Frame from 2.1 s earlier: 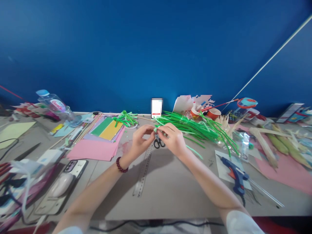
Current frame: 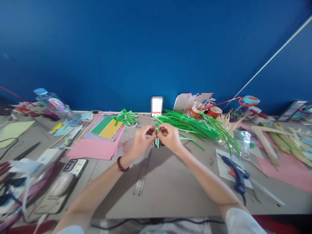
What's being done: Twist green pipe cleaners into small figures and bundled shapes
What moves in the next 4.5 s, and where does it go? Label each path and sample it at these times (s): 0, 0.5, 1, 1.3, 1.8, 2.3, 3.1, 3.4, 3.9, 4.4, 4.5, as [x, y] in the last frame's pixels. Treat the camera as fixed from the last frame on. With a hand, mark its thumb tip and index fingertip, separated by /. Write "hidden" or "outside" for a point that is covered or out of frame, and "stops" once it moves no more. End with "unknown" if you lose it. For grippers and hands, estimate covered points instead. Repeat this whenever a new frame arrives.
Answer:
left hand: [157, 132]/[156, 133] [155, 132]/[158, 131] [155, 132]/[158, 131] [155, 132]/[157, 131] [157, 132]/[159, 133] [157, 134]/[159, 135] [159, 136]/[159, 136] [157, 135]/[156, 140] stops
right hand: [159, 132]/[158, 131] [159, 128]/[160, 132] [158, 129]/[160, 132] [157, 130]/[160, 132] [162, 130]/[161, 132] [161, 131]/[163, 134] [162, 132]/[163, 135] stops

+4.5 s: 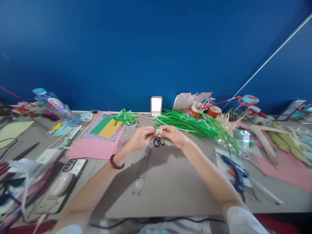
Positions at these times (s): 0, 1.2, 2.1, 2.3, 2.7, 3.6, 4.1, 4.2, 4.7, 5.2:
dark green pipe cleaner: hidden [179, 166] [175, 162] stops
left hand: [156, 134]/[155, 140] [156, 130]/[154, 137] [154, 128]/[154, 127] [154, 130]/[155, 128] [154, 132]/[157, 131] [155, 129]/[157, 128] [155, 129]/[155, 131] stops
right hand: [158, 131]/[160, 135] [160, 127]/[158, 128] [158, 127]/[157, 127] [159, 129]/[156, 128] [160, 131]/[156, 130] [160, 130]/[158, 130] [159, 130]/[158, 130] [159, 130]/[158, 131] [161, 133]/[161, 134] [161, 129]/[160, 130]

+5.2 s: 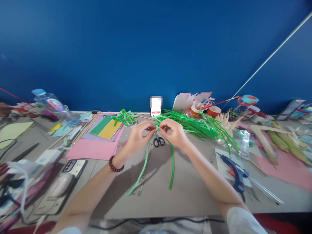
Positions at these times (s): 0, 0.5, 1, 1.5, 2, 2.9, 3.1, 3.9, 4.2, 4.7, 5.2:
dark green pipe cleaner: [174, 162] [173, 162] [172, 162] [170, 162] [168, 160] [165, 160] [165, 160] [163, 160] stops

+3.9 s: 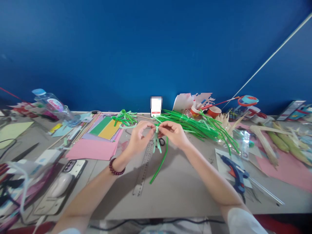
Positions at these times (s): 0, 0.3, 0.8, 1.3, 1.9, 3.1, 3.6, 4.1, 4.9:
left hand: [154, 129]/[155, 129] [155, 127]/[154, 129] [157, 130]/[154, 127] [157, 133]/[157, 131] [159, 131]/[159, 133] [159, 132]/[159, 134] stops
right hand: [159, 128]/[159, 129] [160, 129]/[159, 130] [160, 128]/[161, 129] [159, 129]/[160, 130] [161, 126]/[159, 129] [160, 127]/[161, 131] [162, 125]/[159, 129] [160, 128]/[161, 130] [165, 122]/[163, 126]

